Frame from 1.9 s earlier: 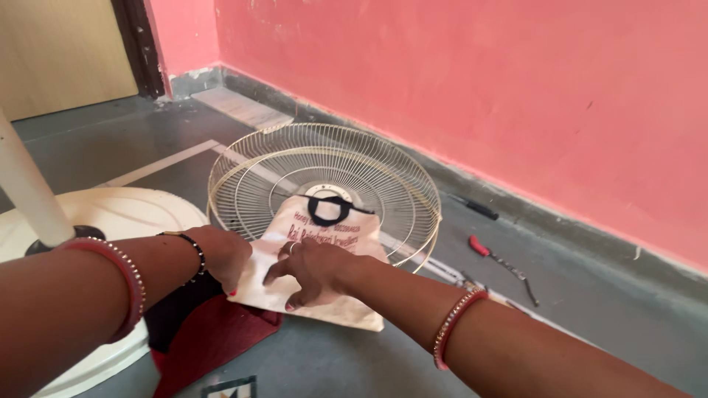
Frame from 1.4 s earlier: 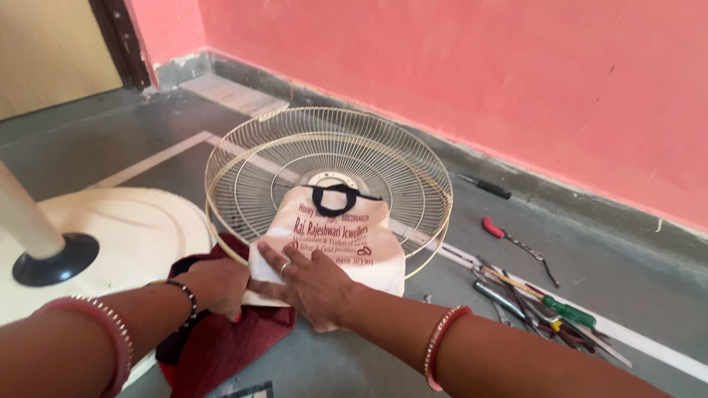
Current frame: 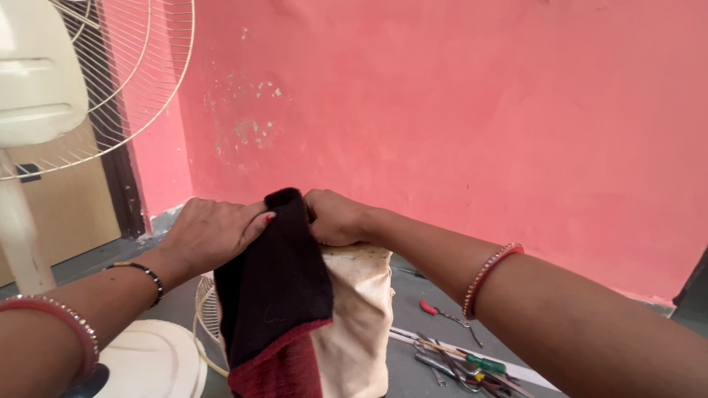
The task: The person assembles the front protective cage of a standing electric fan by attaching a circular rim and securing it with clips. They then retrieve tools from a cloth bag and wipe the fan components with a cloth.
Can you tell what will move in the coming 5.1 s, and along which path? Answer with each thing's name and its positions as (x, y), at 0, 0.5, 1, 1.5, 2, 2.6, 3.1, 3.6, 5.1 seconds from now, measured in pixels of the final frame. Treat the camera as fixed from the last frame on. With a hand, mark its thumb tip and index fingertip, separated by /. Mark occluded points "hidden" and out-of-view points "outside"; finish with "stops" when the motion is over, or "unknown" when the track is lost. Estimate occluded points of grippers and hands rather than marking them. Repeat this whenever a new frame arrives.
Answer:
cream printed cloth bag with black handles: (345, 321) (385, 298) (360, 314) (325, 301) (354, 277) (311, 296) (316, 323) (301, 318) (344, 307)
maroon and black cloth: (274, 310) (259, 273) (276, 300) (246, 323) (267, 317) (239, 328) (219, 338) (202, 339) (266, 278)
left hand: (268, 216)/(262, 209) (269, 184)/(257, 177) (268, 211)/(251, 207) (330, 190)/(315, 198) (284, 246)/(279, 250) (283, 238)/(280, 231) (266, 260)/(253, 254) (253, 243)/(237, 241) (301, 180)/(299, 157)
right hand: (297, 232)/(293, 226) (347, 235)/(347, 228) (334, 238)/(334, 238) (306, 202)/(295, 209) (366, 196)/(357, 202) (312, 209)/(337, 161) (325, 264)/(325, 256) (346, 245)/(356, 238) (308, 161)/(285, 183)

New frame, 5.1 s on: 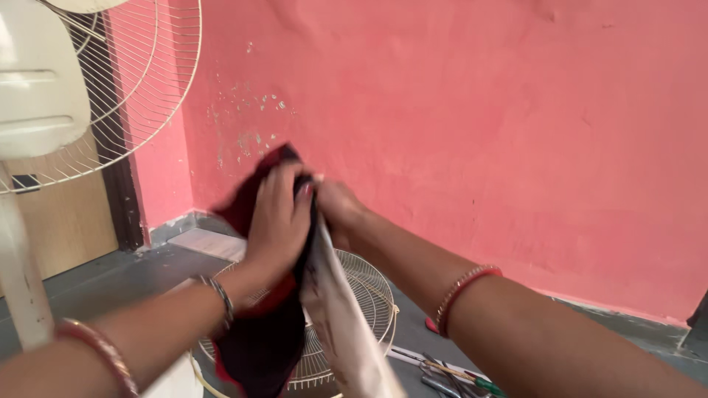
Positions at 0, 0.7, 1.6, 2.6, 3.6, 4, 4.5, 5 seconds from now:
cream printed cloth bag with black handles: (343, 323) (344, 288) (349, 313) (173, 271) (235, 291) (198, 309) (201, 332) (210, 287)
maroon and black cloth: (265, 293) (243, 257) (246, 318) (319, 259) (271, 168) (343, 309) (293, 304) (281, 318)
left hand: (302, 194)/(301, 171) (277, 177)/(277, 161) (293, 238)/(260, 237) (186, 182)/(173, 195) (251, 169)/(272, 191) (219, 186)/(235, 200) (263, 229)/(256, 242) (234, 188)/(240, 191)
right hand: (310, 175)/(286, 196) (331, 169)/(323, 188) (300, 200)/(307, 204) (329, 163)/(318, 181) (266, 167)/(283, 143) (332, 227)/(333, 207) (250, 271)/(254, 221) (259, 276)/(256, 244)

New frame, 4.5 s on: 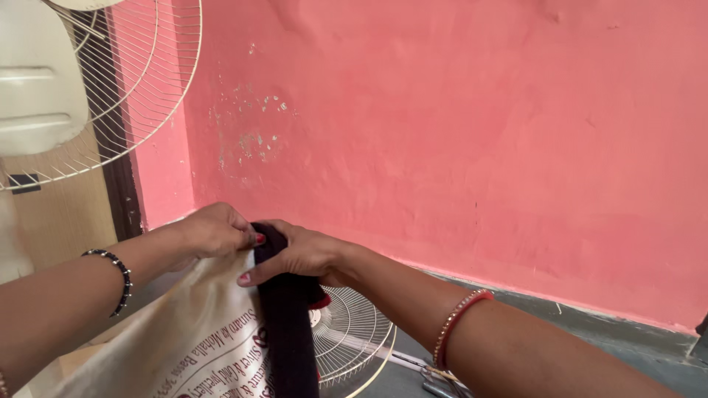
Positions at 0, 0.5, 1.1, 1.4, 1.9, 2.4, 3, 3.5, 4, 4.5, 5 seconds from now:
cream printed cloth bag with black handles: (194, 343) (204, 296) (218, 339) (199, 330) (282, 311) (216, 326) (206, 300) (174, 323) (187, 329) (202, 331) (205, 328)
maroon and black cloth: (288, 315) (276, 329) (290, 260) (293, 307) (321, 268) (293, 215) (337, 295) (249, 322) (314, 268) (307, 311) (336, 303)
left hand: (259, 237)/(252, 249) (231, 195)/(237, 197) (252, 204)/(257, 201) (222, 189)/(227, 190) (264, 240)/(262, 227) (249, 238)/(237, 255) (223, 207)/(225, 223) (248, 262)/(245, 272) (234, 253)/(240, 255) (259, 264)/(263, 270) (255, 251)/(257, 259)
right hand: (243, 282)/(250, 229) (253, 286)/(252, 253) (245, 253)/(244, 202) (261, 310)/(255, 259) (290, 275)/(276, 246) (295, 138)/(280, 152) (310, 224)/(339, 210) (269, 308)/(260, 271) (319, 252)/(324, 232) (283, 310)/(281, 271) (333, 305)/(320, 257)

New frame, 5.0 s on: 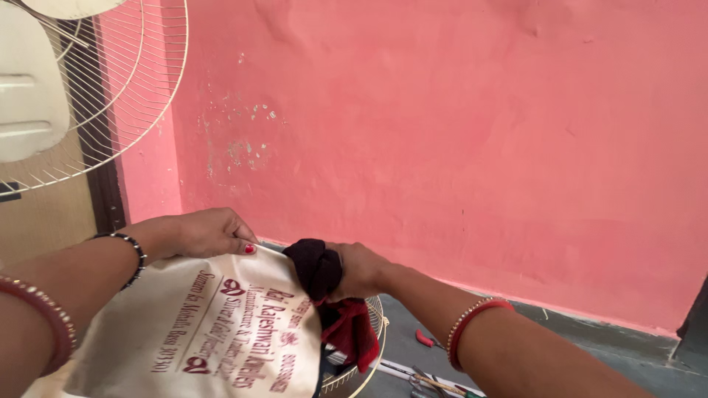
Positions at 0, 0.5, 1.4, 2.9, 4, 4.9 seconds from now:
cream printed cloth bag with black handles: (205, 329) (295, 342) (262, 334) (287, 370) (286, 375) (296, 367)
maroon and black cloth: (334, 304) (336, 290) (318, 241) (357, 330) (341, 315) (352, 280)
left hand: (254, 253)/(255, 261) (281, 297)/(275, 285) (282, 276)/(272, 251) (303, 285)/(308, 283) (301, 276)/(315, 280) (310, 275)/(287, 251)
right hand: (331, 305)/(317, 259) (329, 290)/(307, 254) (321, 232)/(319, 194) (348, 279)/(356, 269) (321, 276)/(309, 289) (325, 261)/(332, 245)

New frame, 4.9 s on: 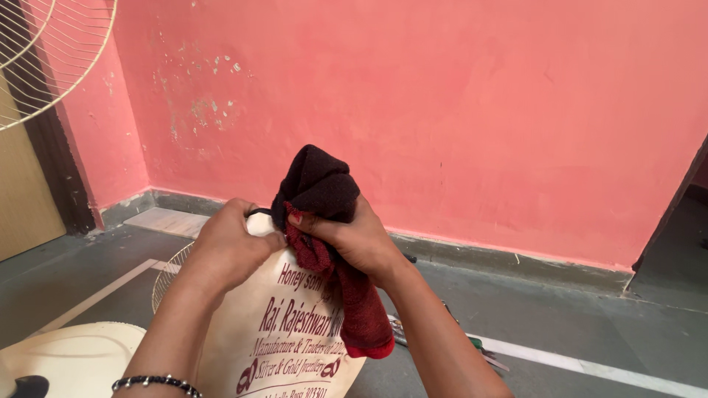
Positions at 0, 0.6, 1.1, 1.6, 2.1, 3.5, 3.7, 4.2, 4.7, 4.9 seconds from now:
cream printed cloth bag with black handles: (277, 332) (268, 340) (227, 302) (244, 321) (204, 304) (240, 231) (204, 187) (191, 286) (220, 209) (293, 286)
maroon and black cloth: (330, 238) (289, 212) (359, 271) (260, 222) (266, 195) (275, 280) (351, 348) (315, 296) (275, 277) (333, 331)
left hand: (283, 237)/(256, 214) (250, 215)/(274, 223) (176, 188)/(203, 204) (214, 186)/(235, 187) (182, 193)/(204, 199) (227, 155)/(249, 159) (187, 128)/(200, 145) (231, 196)/(230, 194) (294, 185)/(297, 175) (321, 248)/(331, 236)
right hand: (297, 220)/(305, 202) (263, 211)/(278, 185) (357, 234)/(369, 233) (245, 248)/(260, 188) (234, 161)/(268, 139) (297, 298)/(306, 265) (336, 316)/(339, 291) (285, 288)/(285, 275) (278, 233)/(272, 251) (313, 308)/(322, 313)

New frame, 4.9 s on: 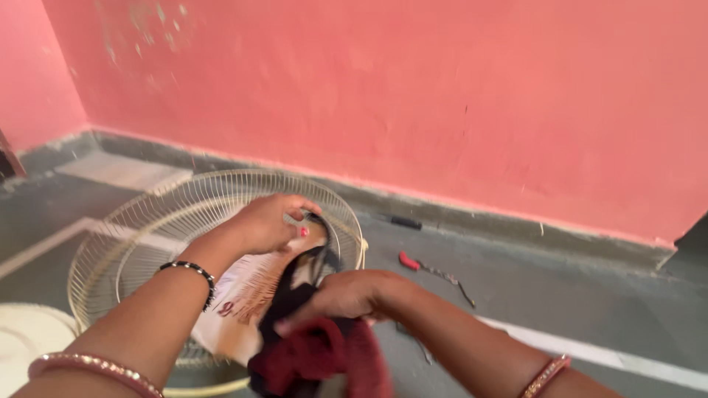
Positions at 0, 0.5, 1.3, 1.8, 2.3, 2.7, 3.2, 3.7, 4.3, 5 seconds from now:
cream printed cloth bag with black handles: (252, 293) (264, 314) (243, 328) (237, 306) stops
maroon and black cloth: (315, 352) outside outside outside outside outside (373, 381) (446, 393) outside (533, 383)
left hand: (298, 229)/(313, 210) (291, 303)/(304, 293) (371, 297)/(372, 289) (368, 325)/(373, 317) outside/(378, 395) (373, 367)/(371, 363) (391, 283)/(379, 287) (368, 192)/(375, 193) (338, 252)/(336, 269) (396, 328)/(399, 311)
right hand: (284, 327)/(299, 323) (338, 376)/(341, 356) (422, 299)/(406, 298) (426, 330)/(408, 327) (413, 382)/(406, 369) (388, 362)/(374, 353) (416, 354)/(407, 347) (427, 299)/(429, 300) (459, 378)/(435, 316) (453, 316)/(453, 301)

